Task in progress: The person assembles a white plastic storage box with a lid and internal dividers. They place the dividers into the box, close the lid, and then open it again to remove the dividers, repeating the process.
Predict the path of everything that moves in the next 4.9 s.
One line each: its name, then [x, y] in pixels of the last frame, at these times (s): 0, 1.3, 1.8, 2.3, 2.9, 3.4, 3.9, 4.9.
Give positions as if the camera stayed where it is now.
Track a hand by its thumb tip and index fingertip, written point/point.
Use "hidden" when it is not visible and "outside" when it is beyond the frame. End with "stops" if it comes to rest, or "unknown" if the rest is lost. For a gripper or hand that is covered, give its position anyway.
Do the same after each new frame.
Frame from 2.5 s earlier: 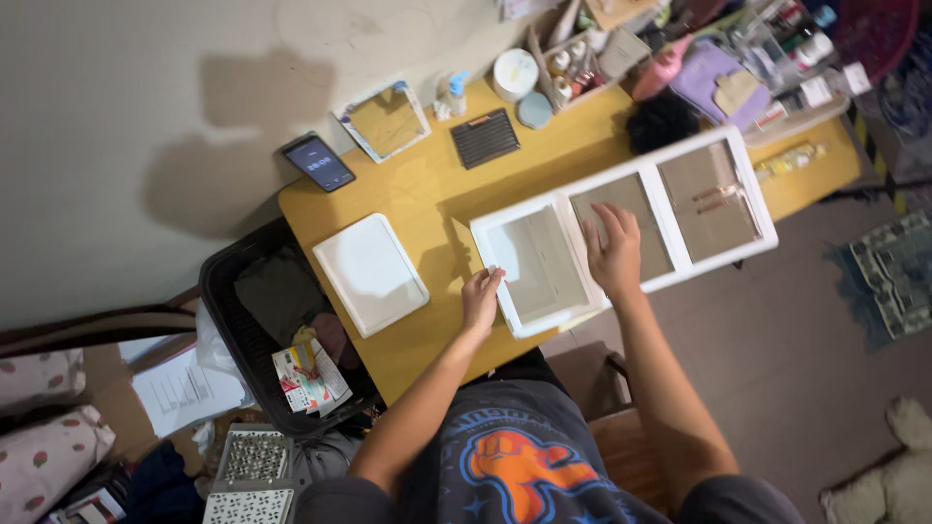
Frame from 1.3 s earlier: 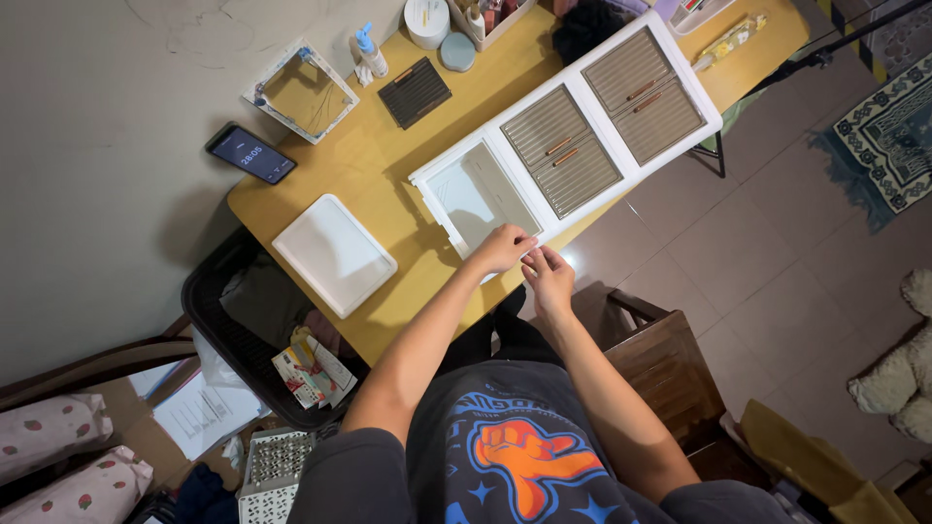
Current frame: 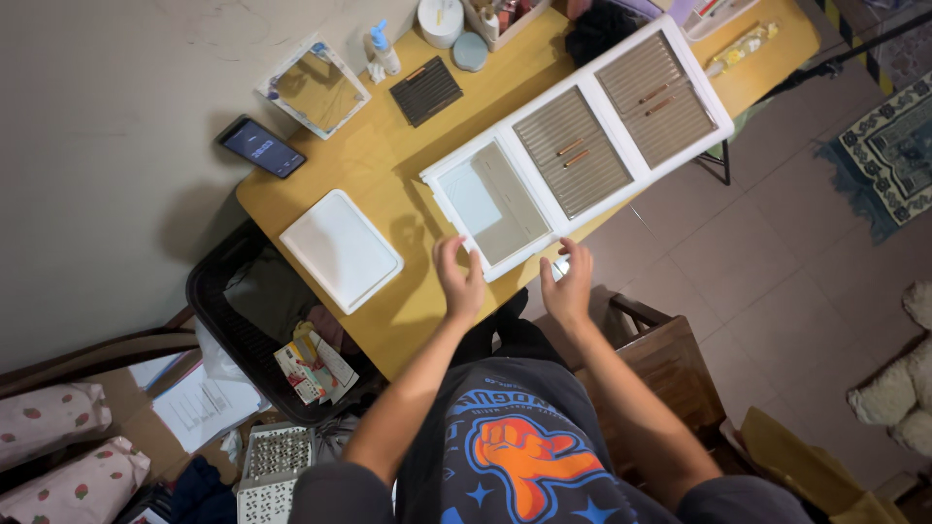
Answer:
white plastic folding storage cabinet: [577, 148] [559, 150] [556, 154] [556, 153] [558, 154] [553, 155] [552, 155] [558, 161]
left hand: [478, 250]/[468, 241] [485, 262]/[479, 267] [480, 267]/[468, 265] [497, 261]/[471, 259] [497, 257]/[471, 258] [489, 253]/[454, 260] stops
right hand: [544, 260]/[561, 239] [463, 267]/[480, 261] [464, 264]/[477, 266] [473, 265]/[484, 267] [462, 265]/[475, 269] [488, 236]/[489, 237] [501, 251]/[503, 244] [499, 252]/[504, 249]

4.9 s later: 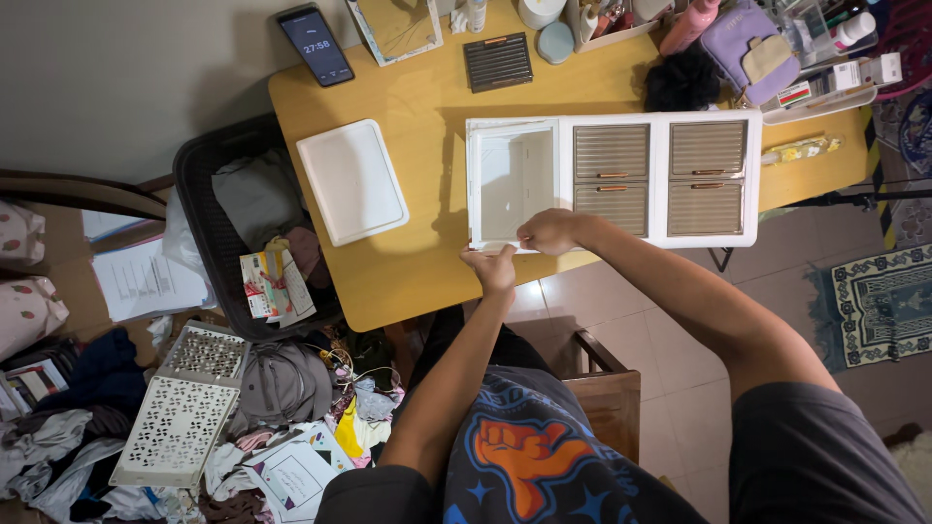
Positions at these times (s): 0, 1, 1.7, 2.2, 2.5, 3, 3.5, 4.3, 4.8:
white plastic folding storage cabinet: [612, 180] [620, 178] [626, 191] [620, 200] [614, 201] [609, 202] [605, 196] [615, 191] [617, 187]
left hand: [512, 245]/[476, 239] [501, 242]/[451, 231] [530, 266]/[530, 261] [531, 275]/[530, 276] [524, 270]/[528, 273] [535, 270]/[528, 271] [539, 261]/[540, 261] [553, 231]/[555, 225] [552, 197]/[562, 200]
right hand: [525, 246]/[527, 245] [530, 236]/[529, 226] [542, 269]/[553, 259] [545, 274]/[550, 267] [538, 272]/[559, 269] [552, 274]/[548, 273] [547, 266]/[538, 270] [577, 255]/[589, 252] [571, 230]/[584, 222]

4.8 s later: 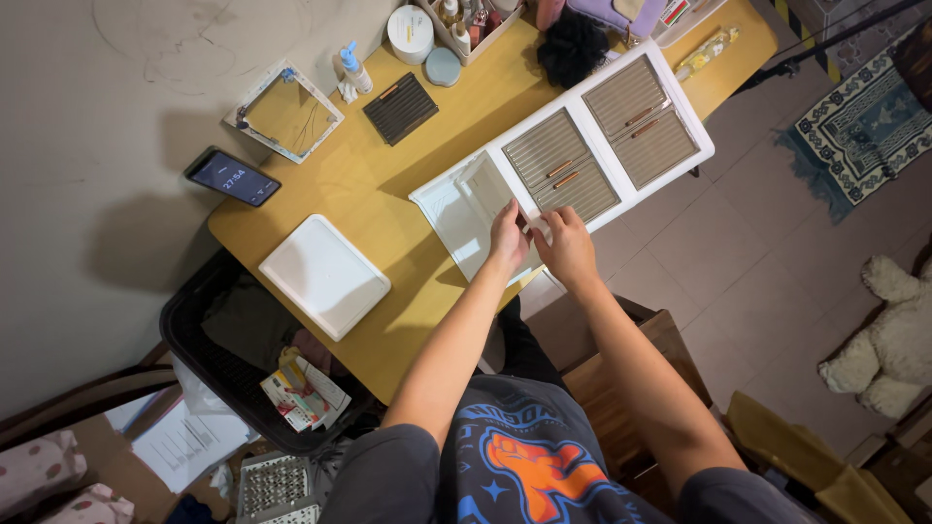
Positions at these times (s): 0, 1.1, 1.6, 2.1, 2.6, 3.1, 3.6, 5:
white plastic folding storage cabinet: [562, 169] [567, 165] [569, 168] [564, 184] [558, 198] [533, 194] [579, 124] [588, 144]
left hand: [510, 202]/[521, 199] [498, 222]/[498, 219] [474, 274]/[489, 271] [515, 269]/[503, 274] [526, 276]/[504, 266] [514, 294]/[477, 264] [497, 271]/[493, 242] [497, 254]/[467, 210]
right hand: [535, 232]/[544, 219] [536, 227]/[546, 210] [512, 173]/[515, 142] [476, 169]/[475, 164] [491, 158]/[494, 153] [620, 104]/[622, 96] [683, 138]/[680, 141] [671, 194]/[689, 179]

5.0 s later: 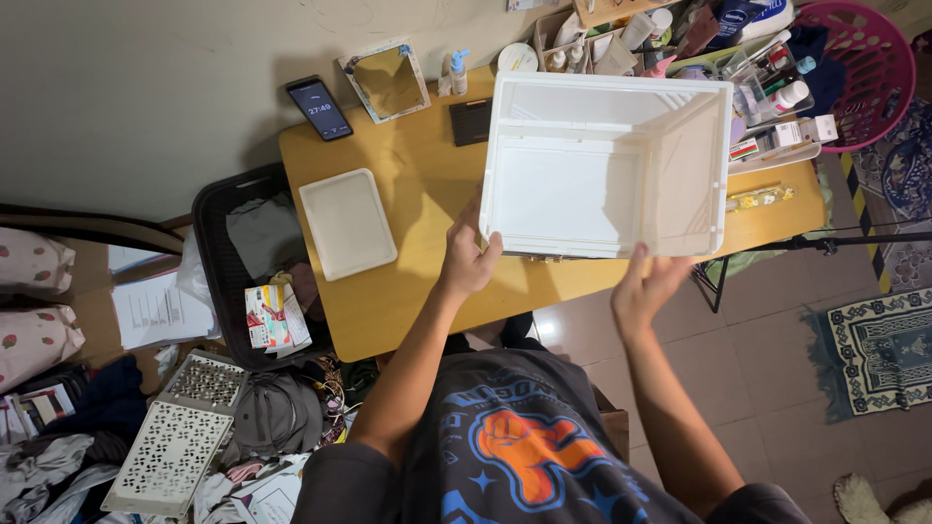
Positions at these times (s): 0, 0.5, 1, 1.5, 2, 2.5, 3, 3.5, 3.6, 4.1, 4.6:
left hand: [495, 232]/[488, 185] [505, 246]/[477, 202] [503, 243]/[478, 199] [504, 244]/[477, 201] [503, 246]/[477, 204] [504, 236]/[487, 192] [504, 135]/[480, 109] [498, 111]/[493, 108] [499, 115]/[492, 115] [497, 123]/[491, 128] [494, 117]/[497, 89]
right hand: [644, 248]/[662, 243] [524, 241]/[520, 232] [523, 239]/[526, 234] [523, 250]/[522, 239] [528, 254]/[519, 244] [533, 251]/[533, 233] [572, 141]/[578, 130] [514, 90]/[516, 80] [519, 94]/[525, 91] [522, 99]/[527, 99] [536, 109]/[542, 95]

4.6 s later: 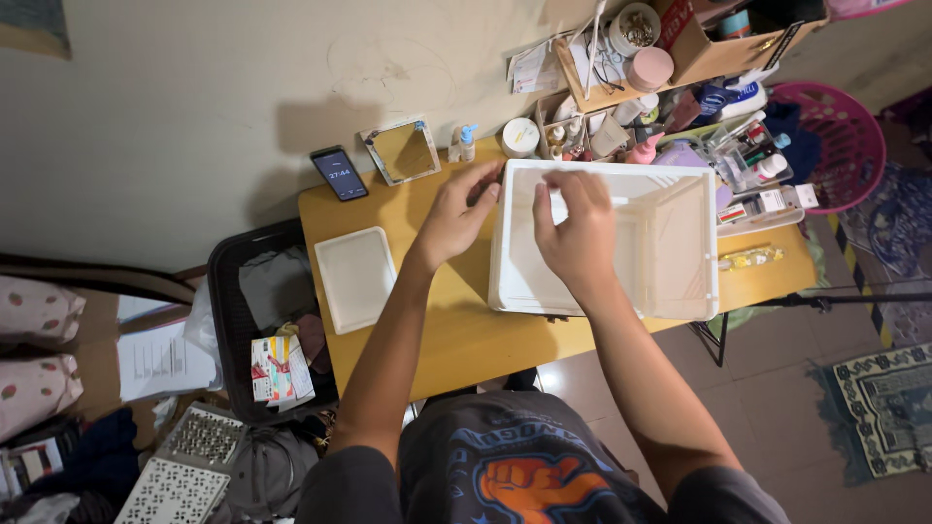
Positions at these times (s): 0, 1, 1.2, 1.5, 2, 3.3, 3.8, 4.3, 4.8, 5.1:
white plastic folding storage cabinet: [600, 242] [590, 257] [584, 254] [590, 257] [596, 261] [603, 264] [609, 267] [606, 268] [609, 271] [612, 273]
left hand: [501, 190]/[504, 166] [516, 252]/[521, 221] [512, 248]/[522, 216] [520, 252]/[529, 224] [511, 255]/[524, 226] [510, 254]/[527, 237] [509, 256]/[520, 245] [496, 246]/[507, 237] [601, 194]/[600, 165] [662, 191]/[661, 164]
right hand: [537, 187]/[542, 175] [509, 245]/[522, 245] [505, 245]/[516, 246] [511, 248]/[523, 250] [505, 255]/[515, 252] [515, 300]/[522, 274] [536, 313]/[536, 285] [564, 321]/[565, 293] [701, 292]/[725, 283] [692, 207]/[712, 191]

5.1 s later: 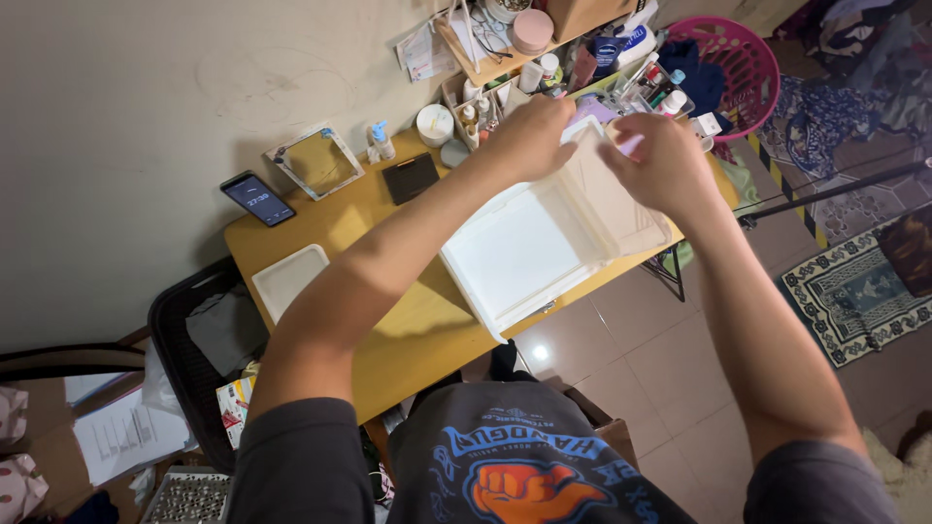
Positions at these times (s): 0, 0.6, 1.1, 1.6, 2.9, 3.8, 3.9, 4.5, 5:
white plastic folding storage cabinet: [550, 233] [553, 224] [554, 224] [553, 221] [542, 227] [529, 229] stops
left hand: [576, 144]/[570, 118] [563, 132]/[566, 130] [563, 134]/[564, 133] [564, 132]/[563, 133] [561, 140]/[567, 132] [540, 148]/[555, 125] [521, 152]/[544, 130] [515, 142]/[533, 134] [513, 146]/[512, 118]
right hand: [605, 152]/[619, 133] [599, 143]/[610, 149] [596, 147]/[608, 150] [599, 146]/[608, 148] [606, 193]/[612, 160] [607, 238]/[603, 212] [590, 263]/[583, 232] [536, 294]/[529, 268] [526, 297]/[525, 270]

